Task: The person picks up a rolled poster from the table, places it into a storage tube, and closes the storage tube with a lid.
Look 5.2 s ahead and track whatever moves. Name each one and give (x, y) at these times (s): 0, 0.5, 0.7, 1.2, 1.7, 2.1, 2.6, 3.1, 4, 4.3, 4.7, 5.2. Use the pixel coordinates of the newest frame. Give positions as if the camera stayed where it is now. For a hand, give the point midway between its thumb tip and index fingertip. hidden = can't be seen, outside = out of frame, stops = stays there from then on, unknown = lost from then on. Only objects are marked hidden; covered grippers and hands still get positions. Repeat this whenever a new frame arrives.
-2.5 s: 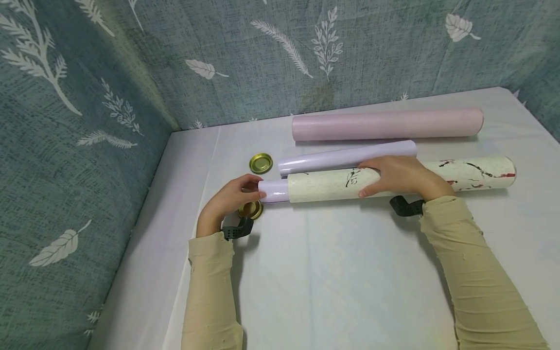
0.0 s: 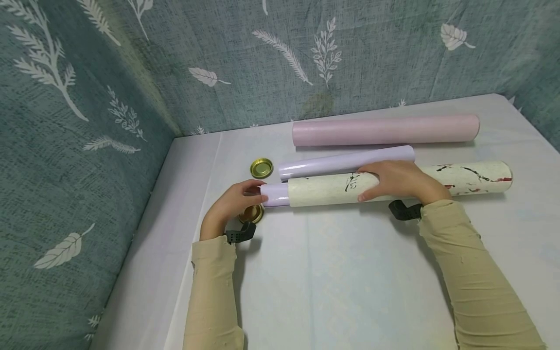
left hand: (260, 192) (262, 193) (264, 193) (265, 193) (267, 193) (269, 192) (272, 193) (274, 192) (278, 191) (281, 191) stops

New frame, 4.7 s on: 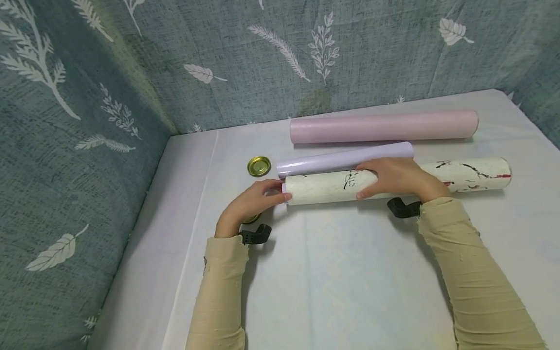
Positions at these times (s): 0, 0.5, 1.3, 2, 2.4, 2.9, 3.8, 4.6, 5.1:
gold metal lid: (250, 219) (250, 219) (250, 219) (250, 219) (250, 219) (250, 219) (252, 206) (255, 196) (260, 195)
left hand: (281, 191) (282, 191) (283, 190) (282, 190) (267, 191) (258, 196) (252, 203) (257, 192) (256, 191)

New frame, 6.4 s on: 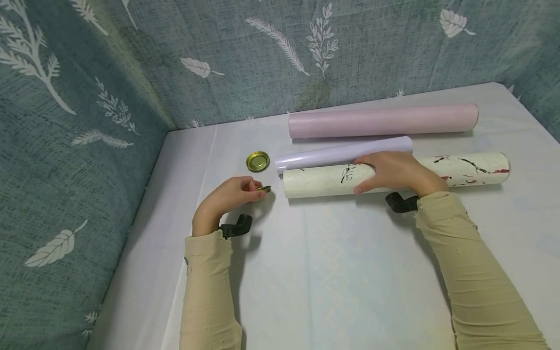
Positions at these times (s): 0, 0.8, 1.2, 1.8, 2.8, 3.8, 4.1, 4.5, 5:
gold metal lid: (262, 190) (262, 186) (267, 190) (274, 190) (278, 187) (279, 189) stops
left hand: (252, 196) (259, 184) (263, 186) (270, 188) (278, 187) (279, 188) stops

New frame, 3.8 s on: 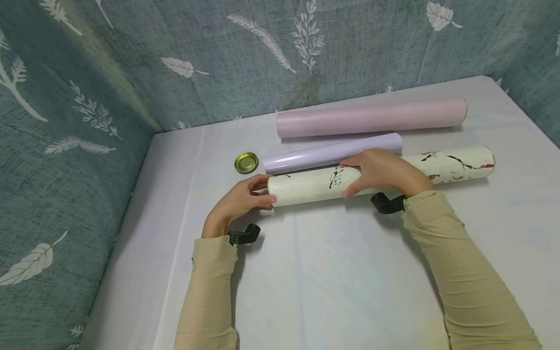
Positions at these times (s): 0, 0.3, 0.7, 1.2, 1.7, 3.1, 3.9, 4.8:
rolled lavender-white poster: (333, 154) (333, 154) (333, 154) (333, 154) (333, 154) (332, 156) (327, 156) (322, 158)
left hand: (269, 190) (271, 190) (272, 191) (272, 191) (272, 190) (260, 169) (255, 170) (252, 168)
right hand: (334, 180) (335, 180) (336, 183) (334, 184) (333, 183) (340, 128) (345, 110) (345, 123)

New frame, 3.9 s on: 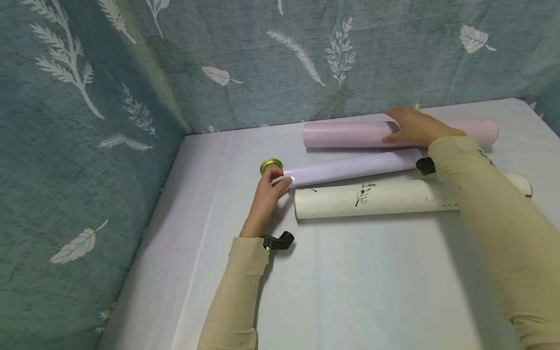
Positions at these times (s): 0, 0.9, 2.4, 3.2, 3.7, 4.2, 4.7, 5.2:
pink storage tube: (400, 134) (405, 136) (402, 147) (400, 156) (401, 155) (400, 153) (397, 155) (395, 154)
rolled lavender-white poster: (352, 168) (347, 169) (349, 171) (343, 177) (344, 175) (337, 172) (320, 171) (313, 171)
left hand: (281, 176) (278, 174) (280, 173) (278, 172) (277, 171) (270, 169) (253, 164) (257, 166)
right hand: (373, 124) (371, 137) (379, 147) (378, 156) (378, 154) (376, 153) stops

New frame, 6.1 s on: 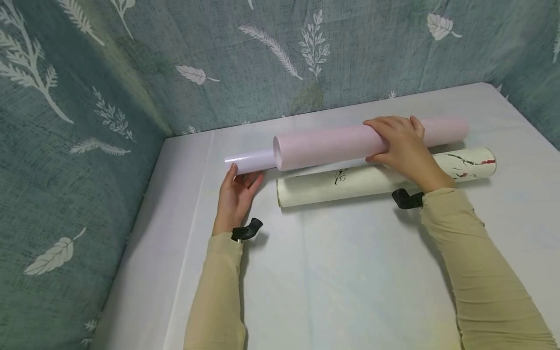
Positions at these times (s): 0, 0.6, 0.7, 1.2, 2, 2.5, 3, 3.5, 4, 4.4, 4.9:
pink storage tube: (371, 141) (392, 140) stops
rolled lavender-white poster: (272, 159) (277, 159) (273, 161) (250, 154) (234, 152) (232, 156) (234, 163) (234, 164) (244, 162) (248, 161) (251, 158)
left hand: (231, 162) (221, 164) (219, 164) (198, 171) (186, 176) (181, 177) (184, 175) (183, 173) (189, 171) (193, 169) (196, 168)
right hand: (358, 143) (375, 142) (376, 141) unknown

